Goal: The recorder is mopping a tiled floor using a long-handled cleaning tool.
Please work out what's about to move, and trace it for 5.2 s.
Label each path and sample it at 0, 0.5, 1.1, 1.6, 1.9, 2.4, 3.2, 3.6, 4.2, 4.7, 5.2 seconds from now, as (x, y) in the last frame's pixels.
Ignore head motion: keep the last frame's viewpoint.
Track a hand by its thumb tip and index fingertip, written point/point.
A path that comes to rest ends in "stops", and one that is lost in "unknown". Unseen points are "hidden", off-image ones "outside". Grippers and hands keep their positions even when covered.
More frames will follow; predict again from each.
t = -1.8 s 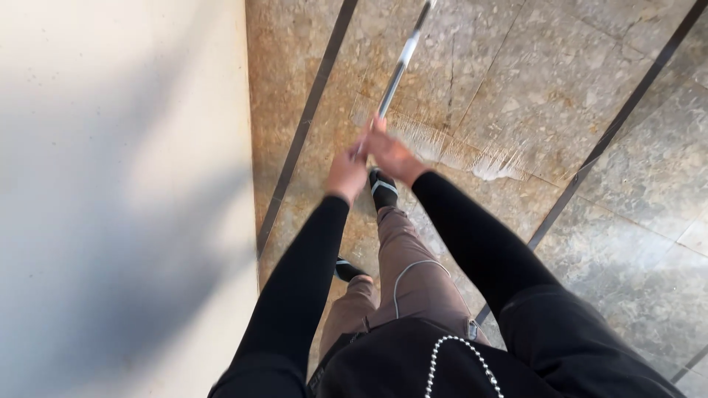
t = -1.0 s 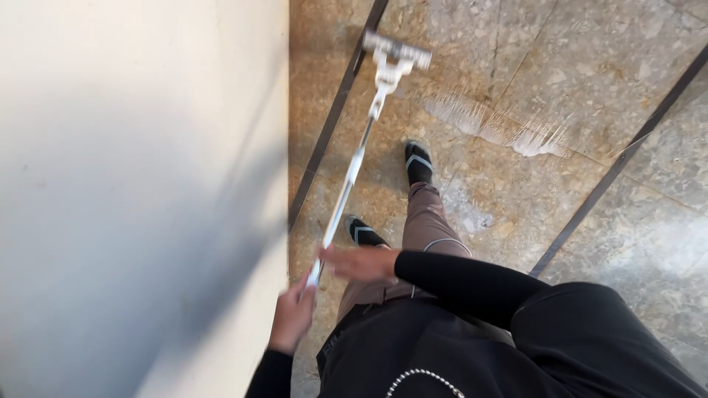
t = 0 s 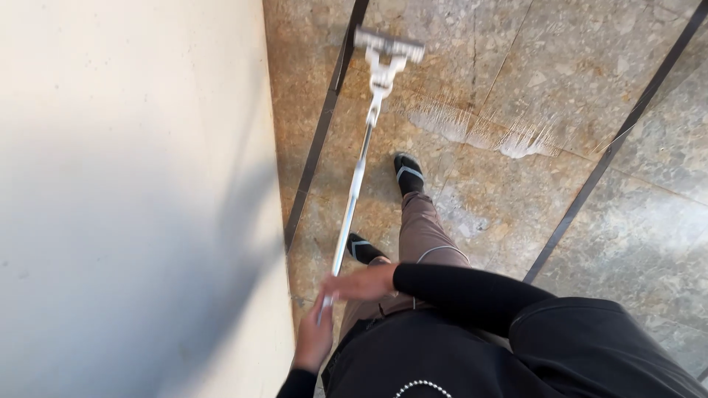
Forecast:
sponge mop with white and silver handle: (358, 175) (396, 102) outside (427, 205) (457, 175) outside (480, 242) (532, 184) outside (550, 189) (565, 212)
left hand: (329, 304)/(324, 287) (373, 228)/(371, 208) (423, 96)/(414, 84) (378, 331)/(374, 311) (418, 299)/(409, 279) (550, 41)/(543, 34) (440, 370)/(434, 346) (499, 307)/(489, 286) (644, 89)/(620, 77) (518, 315)/(505, 292) (531, 338)/(520, 315)
right hand: (334, 295)/(320, 291) (372, 207)/(364, 189) (438, 118)/(439, 87) (411, 307)/(396, 288) (433, 280)/(416, 258) (579, 29)/(563, 15) (471, 354)/(446, 346) (506, 289)/(487, 262) (626, 77)/(613, 63) (536, 292)/(515, 274) (558, 321)/(535, 294)

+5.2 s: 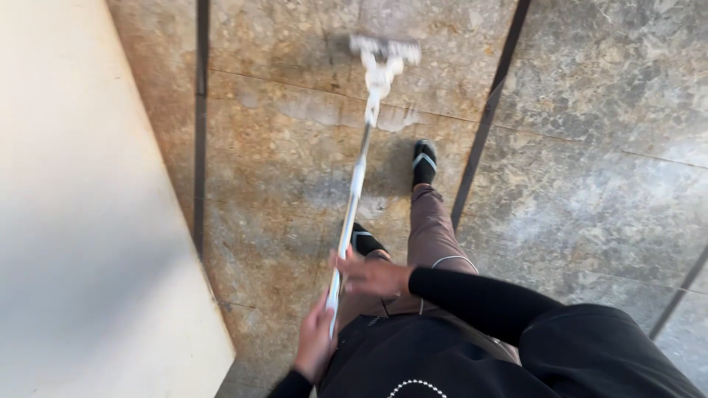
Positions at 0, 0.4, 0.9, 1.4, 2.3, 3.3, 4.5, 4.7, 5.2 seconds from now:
sponge mop with white and silver handle: (358, 177) outside (432, 87) (409, 225) (539, 31) (505, 161) (408, 323) (407, 335) (418, 339)
left hand: (331, 307)/(330, 286) (413, 70)/(406, 61) (403, 212)/(398, 195) (363, 356)/(358, 334) (490, 151)/(486, 132) (462, 255)/(461, 242) outside outside outside
right hand: (350, 286)/(332, 262) (405, 60)/(404, 43) (415, 197)/(401, 178) (396, 333)/(373, 315) (501, 147)/(493, 128) (471, 243)/(470, 216) outside/(373, 374) (405, 383)/(392, 356) (422, 375)/(414, 354)

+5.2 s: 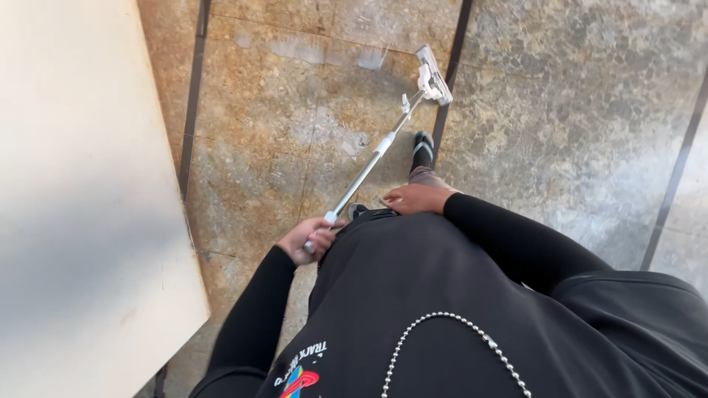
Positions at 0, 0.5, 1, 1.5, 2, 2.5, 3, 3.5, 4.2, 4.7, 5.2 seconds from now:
sponge mop with white and silver handle: (384, 145) (404, 120) (446, 56) (338, 168) (305, 134) (345, 46) (290, 131) (259, 146) (293, 41) (218, 182) (248, 52)
left hand: (328, 223)/(340, 222) (362, 205)/(364, 207) (417, 134)/(418, 137) (317, 269)/(322, 261) (267, 224)/(272, 220) (302, 113)/(308, 116) (259, 222)/(267, 216) (226, 242)/(235, 235) (266, 129)/(270, 125) (183, 290)/(192, 281) (221, 142)/(231, 138)
right hand: (391, 204)/(384, 196) (426, 184)/(422, 174) (413, 120)/(425, 103) (320, 245)/(317, 218) (301, 208)/(305, 181) (320, 97)/(334, 90) (273, 193)/(298, 168) (247, 215)/(265, 189) (267, 106)/(290, 90) (205, 264)/(215, 232) (223, 130)/(246, 105)

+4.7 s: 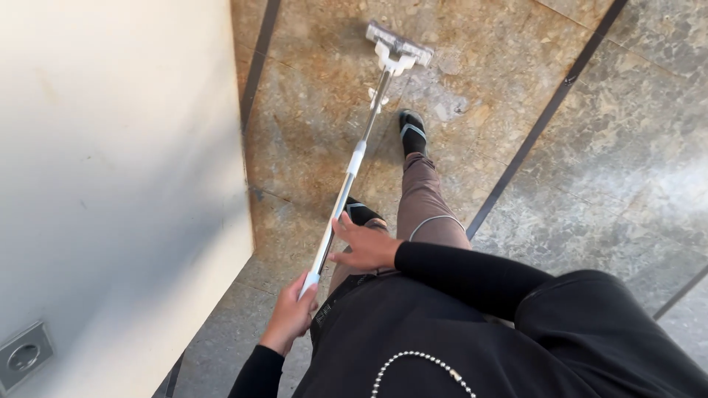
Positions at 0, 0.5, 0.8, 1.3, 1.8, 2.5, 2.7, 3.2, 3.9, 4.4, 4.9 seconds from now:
sponge mop with white and silver handle: (356, 159) outside outside (314, 128) (329, 32) outside (271, 109) (254, 16) outside (236, 196) (233, 68)
left hand: (317, 282)/(317, 266) (375, 114)/(380, 108) (395, 42)/(397, 41) (277, 257)/(280, 241) (286, 149)/(293, 137) (290, 131)/(297, 120) (246, 242)/(251, 230) (247, 146)/(255, 134) (257, 128)/(263, 117) (231, 324)/(237, 309) (242, 183)/(248, 170)
right hand: (335, 254)/(339, 214) (373, 95)/(401, 65) (397, 16)/outside (298, 229)/(298, 192) (294, 132)/(315, 94) (297, 100)/(313, 66) (262, 206)/(264, 172) (257, 113)/(266, 80) (270, 113)/(269, 81) (244, 288)/(227, 272) (251, 146)/(248, 131)

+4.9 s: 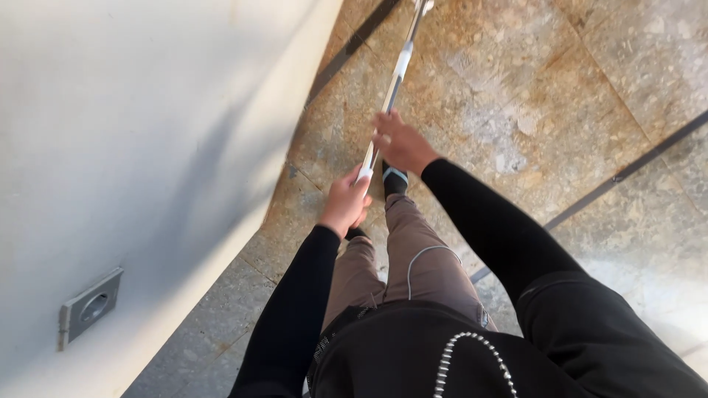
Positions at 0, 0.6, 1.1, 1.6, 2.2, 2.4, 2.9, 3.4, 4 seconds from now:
sponge mop with white and silver handle: (403, 62) (310, 219) (378, 47) outside (327, 226) (345, 180) (449, 9) (367, 192) (463, 103)
left hand: (366, 182)/(367, 167) (271, 341)/(274, 319) (349, 156)/(356, 149) (382, 101)/(387, 95) (275, 355)/(273, 337) (293, 307)/(294, 287) (415, 86)/(416, 81) (298, 310)/(299, 291) (392, 210)/(395, 195)
right hand: (373, 143)/(372, 125) (292, 308)/(284, 274) (350, 157)/(350, 135) (412, 130)/(414, 112) (315, 312)/(298, 290) (321, 262)/(315, 234) (419, 101)/(419, 79) (330, 273)/(315, 263) (418, 164)/(420, 143)

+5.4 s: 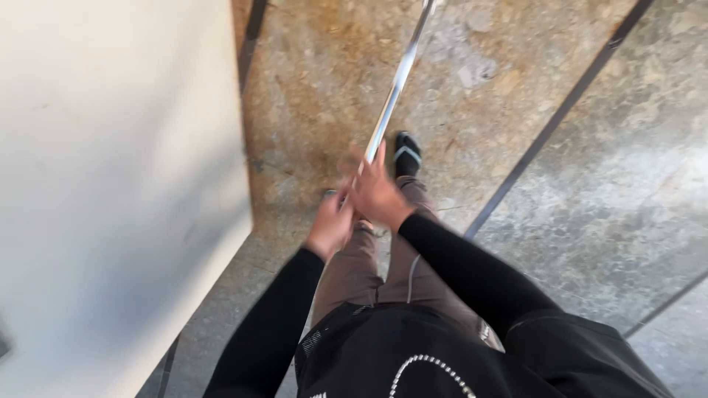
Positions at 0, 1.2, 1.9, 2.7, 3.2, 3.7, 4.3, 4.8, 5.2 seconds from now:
sponge mop with white and silver handle: (404, 69) (365, 235) (537, 52) (414, 263) (596, 88) (496, 204) (514, 233) (653, 139) (508, 265)
left hand: (354, 193)/(360, 188) (315, 360)/(317, 338) (487, 167)/(479, 150) (365, 375)/(363, 355) (532, 188)/(523, 174) (446, 314)/(444, 296) (459, 338)/(455, 316) (589, 230)/(580, 216) (452, 364)/(446, 345)
right hand: (349, 186)/(347, 171) (338, 338)/(319, 317) (481, 139)/(484, 114) (386, 350)/(373, 321) (526, 177)/(526, 151) (453, 294)/(447, 272) (470, 313)/(460, 291) (585, 213)/(586, 189) (470, 352)/(455, 325)

